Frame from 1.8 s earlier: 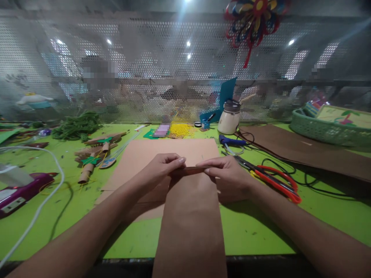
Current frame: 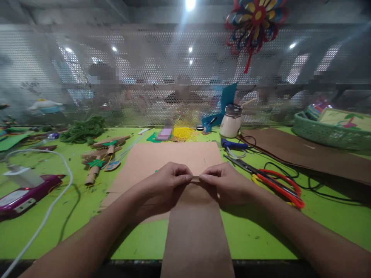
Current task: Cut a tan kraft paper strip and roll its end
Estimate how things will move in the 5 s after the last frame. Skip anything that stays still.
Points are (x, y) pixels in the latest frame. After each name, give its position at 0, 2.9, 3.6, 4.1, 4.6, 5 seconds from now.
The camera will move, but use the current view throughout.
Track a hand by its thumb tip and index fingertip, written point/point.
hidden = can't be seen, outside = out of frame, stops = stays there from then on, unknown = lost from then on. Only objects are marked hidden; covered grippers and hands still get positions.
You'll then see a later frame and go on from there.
white charging cable: (63, 193) hidden hidden (54, 193) stops

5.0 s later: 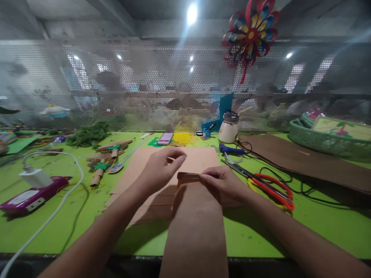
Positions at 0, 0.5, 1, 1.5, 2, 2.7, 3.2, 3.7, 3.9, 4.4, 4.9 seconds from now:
tan kraft paper strip: (197, 224) (202, 222) (202, 223) (193, 226) (201, 227) (198, 225) (191, 225) (190, 227) (189, 227) (190, 228) (189, 223)
left hand: (185, 160)/(187, 162) (200, 178)/(201, 181) (198, 179)/(199, 182) (194, 177)/(195, 181) (195, 179)/(194, 183) (193, 177)/(192, 183) (192, 177)/(193, 179) (191, 177)/(193, 181) (191, 178)/(192, 182) (192, 175)/(191, 181) (191, 177)/(192, 179)
right hand: (202, 177)/(201, 185) (203, 177)/(203, 185) (204, 180)/(201, 185) (202, 177)/(202, 186) (203, 178)/(203, 183) (204, 177)/(205, 184) (204, 176)/(207, 184) (203, 175)/(209, 185) stops

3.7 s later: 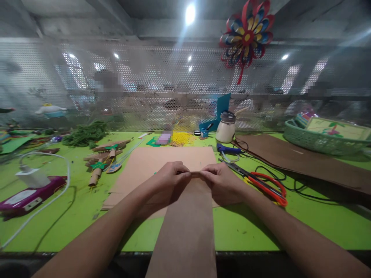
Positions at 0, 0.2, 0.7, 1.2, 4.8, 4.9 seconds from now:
left hand: (189, 176)/(191, 180) (189, 177)/(190, 181) (190, 174)/(189, 180) (189, 176)/(190, 178) (132, 171)/(136, 180) (153, 170)/(151, 174)

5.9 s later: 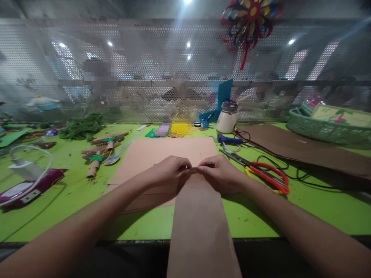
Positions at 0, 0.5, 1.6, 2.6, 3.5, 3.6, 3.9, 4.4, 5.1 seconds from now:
tan kraft paper strip: (200, 221) (201, 221) (199, 220) (198, 210) (202, 215) (202, 215) (198, 214) (197, 214) (197, 211)
right hand: (201, 169)/(199, 176) (201, 170)/(200, 178) (201, 170)/(207, 179) (197, 174)/(201, 182) (200, 172)/(201, 179) stops

